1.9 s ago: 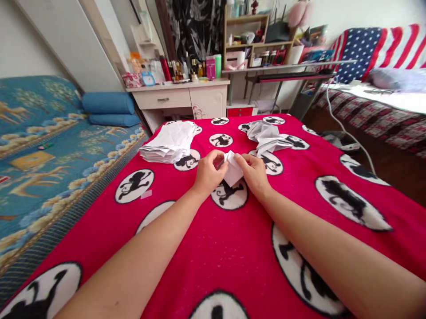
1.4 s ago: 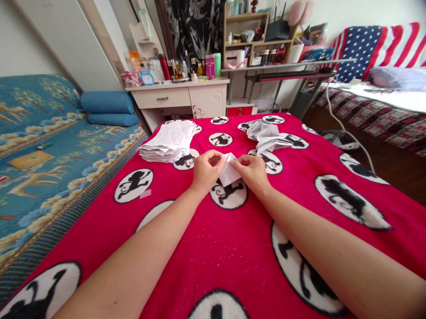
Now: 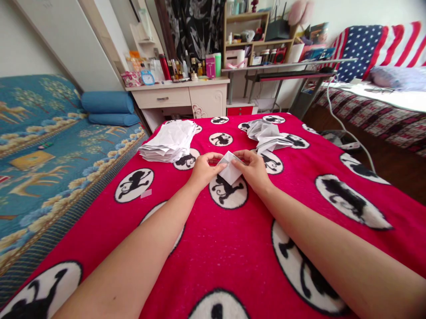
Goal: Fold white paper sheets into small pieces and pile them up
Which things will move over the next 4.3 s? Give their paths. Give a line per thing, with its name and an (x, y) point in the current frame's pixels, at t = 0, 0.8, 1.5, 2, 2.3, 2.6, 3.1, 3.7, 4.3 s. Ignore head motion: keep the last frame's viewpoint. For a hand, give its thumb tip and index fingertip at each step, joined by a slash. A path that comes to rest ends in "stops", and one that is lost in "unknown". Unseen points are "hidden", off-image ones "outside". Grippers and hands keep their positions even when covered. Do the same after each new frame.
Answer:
folded white paper boat: (230, 168) (229, 170) (231, 171) (235, 169) (235, 162) (233, 155) (229, 174) stops
left hand: (227, 165)/(225, 158) (224, 171)/(225, 168) (230, 180)/(223, 176) (243, 185)/(231, 175) (233, 167)/(229, 170) (230, 159)/(229, 164) (226, 173)/(224, 169) (223, 178)/(224, 171) (218, 172)/(222, 170)
right hand: (232, 161)/(231, 157) (235, 167)/(233, 166) (232, 170)/(236, 163) (240, 164)/(239, 159) (239, 152)/(239, 152) (236, 153)/(240, 149) (226, 178)/(226, 160) (232, 172)/(230, 171) (236, 172)/(232, 171)

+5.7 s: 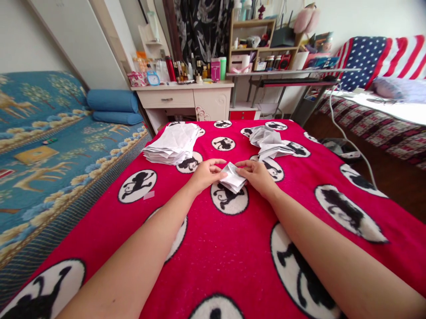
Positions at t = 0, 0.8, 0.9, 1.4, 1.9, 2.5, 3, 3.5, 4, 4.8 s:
folded white paper boat: (232, 178) (223, 224) (222, 223) (221, 226) (219, 185) (233, 203) (237, 203) (222, 182) (230, 195) (228, 189)
left hand: (229, 175)/(227, 163) (207, 212)/(220, 212) (206, 212)/(220, 214) (220, 225)/(220, 219) (222, 188)/(222, 186) (232, 198)/(229, 199) (234, 200)/(226, 214) (217, 184)/(214, 199) (224, 189)/(218, 205) (222, 184)/(218, 200)
right hand: (234, 169)/(234, 168) (239, 219)/(226, 220) (240, 222)/(226, 223) (228, 224)/(230, 222) (224, 188)/(232, 194) (228, 185)/(235, 195) (238, 179)/(242, 196) (222, 187)/(222, 189) (224, 184)/(225, 196) (232, 180)/(225, 195)

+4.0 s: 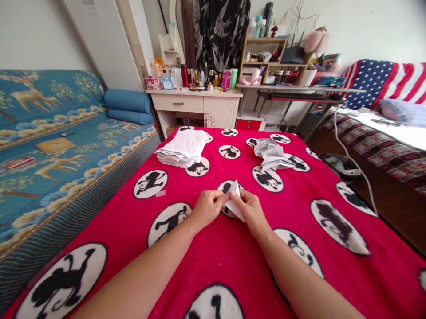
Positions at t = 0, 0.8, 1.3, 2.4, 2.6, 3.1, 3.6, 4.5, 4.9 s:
left hand: (229, 194)/(223, 208) (228, 190)/(223, 204) (229, 191)/(224, 206) (227, 203)/(231, 201) (227, 208)/(232, 202) (231, 210)/(231, 209) (229, 201)/(226, 201) (230, 199)/(228, 199) (230, 195)/(227, 202)
right hand: (230, 190)/(230, 201) (238, 188)/(230, 200) (233, 193)/(229, 192) (235, 199)/(234, 183) (237, 199)/(235, 189) (232, 195)/(232, 194) (231, 197)/(228, 190) (233, 190)/(235, 198) (243, 185)/(243, 201)

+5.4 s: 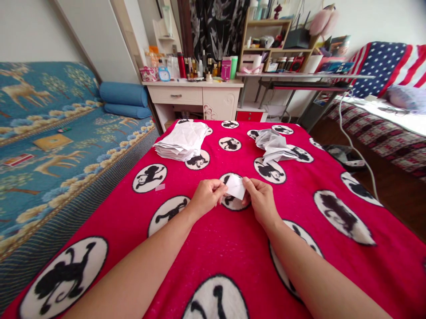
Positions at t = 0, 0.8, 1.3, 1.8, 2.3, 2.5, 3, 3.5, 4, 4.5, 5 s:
folded white paper boat: (235, 187) (235, 185) (232, 183) (235, 181) (226, 181) (229, 186) (234, 187) (235, 189) (228, 189) (226, 188) (228, 184)
left hand: (229, 187)/(225, 197) (229, 185)/(225, 175) (226, 183)/(222, 174) (230, 184)/(224, 175) (220, 177)/(220, 173) (224, 182)/(229, 179) (229, 189)/(234, 186) (231, 191)/(235, 189) (228, 189)/(231, 188) (230, 188)/(232, 185) (218, 185)/(223, 185)
right hand: (243, 177)/(245, 194) (249, 174)/(243, 191) (236, 183)/(241, 187) (239, 183)/(243, 176) (239, 185)/(235, 181) (233, 186)/(235, 179) (235, 189)/(233, 184) stops

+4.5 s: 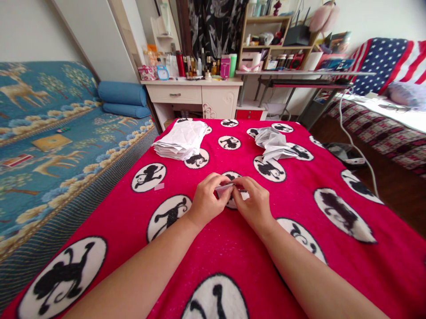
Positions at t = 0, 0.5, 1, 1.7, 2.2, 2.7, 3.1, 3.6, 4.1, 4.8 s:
left hand: (229, 186)/(231, 184) (217, 184)/(222, 183) (209, 181)/(220, 183) (226, 190)/(226, 188) (226, 190)/(228, 184) (223, 183)/(221, 182) (227, 190)/(228, 186) (228, 190)/(226, 192) (227, 188)/(222, 188) (225, 187)/(223, 181)
right hand: (236, 187)/(231, 185) (237, 186)/(233, 185) (248, 180)/(243, 177) (246, 183)/(241, 179) (233, 183)/(235, 182) (233, 186)/(240, 173) (233, 189)/(234, 187) (231, 190)/(231, 194) (235, 186)/(234, 189) (236, 186)/(234, 184)

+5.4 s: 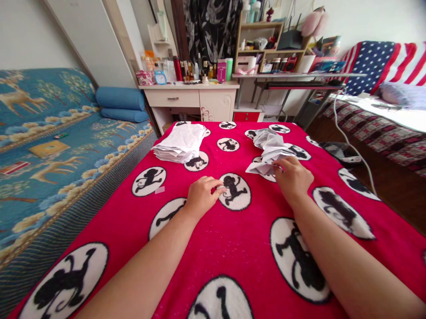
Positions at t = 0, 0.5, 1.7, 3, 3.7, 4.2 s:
folded white paper boat: (262, 166) (279, 159) (274, 156) (271, 153) stops
left hand: (226, 189)/(224, 187) (223, 187)/(224, 188) (222, 188)/(223, 189) (222, 188)/(224, 188) (181, 148)/(176, 142) (180, 150)/(181, 151)
right hand: (278, 166)/(273, 163) (288, 159)/(287, 155) (284, 160)/(280, 156) (261, 166)/(267, 159) (249, 178)/(246, 177) (248, 178)/(246, 177)

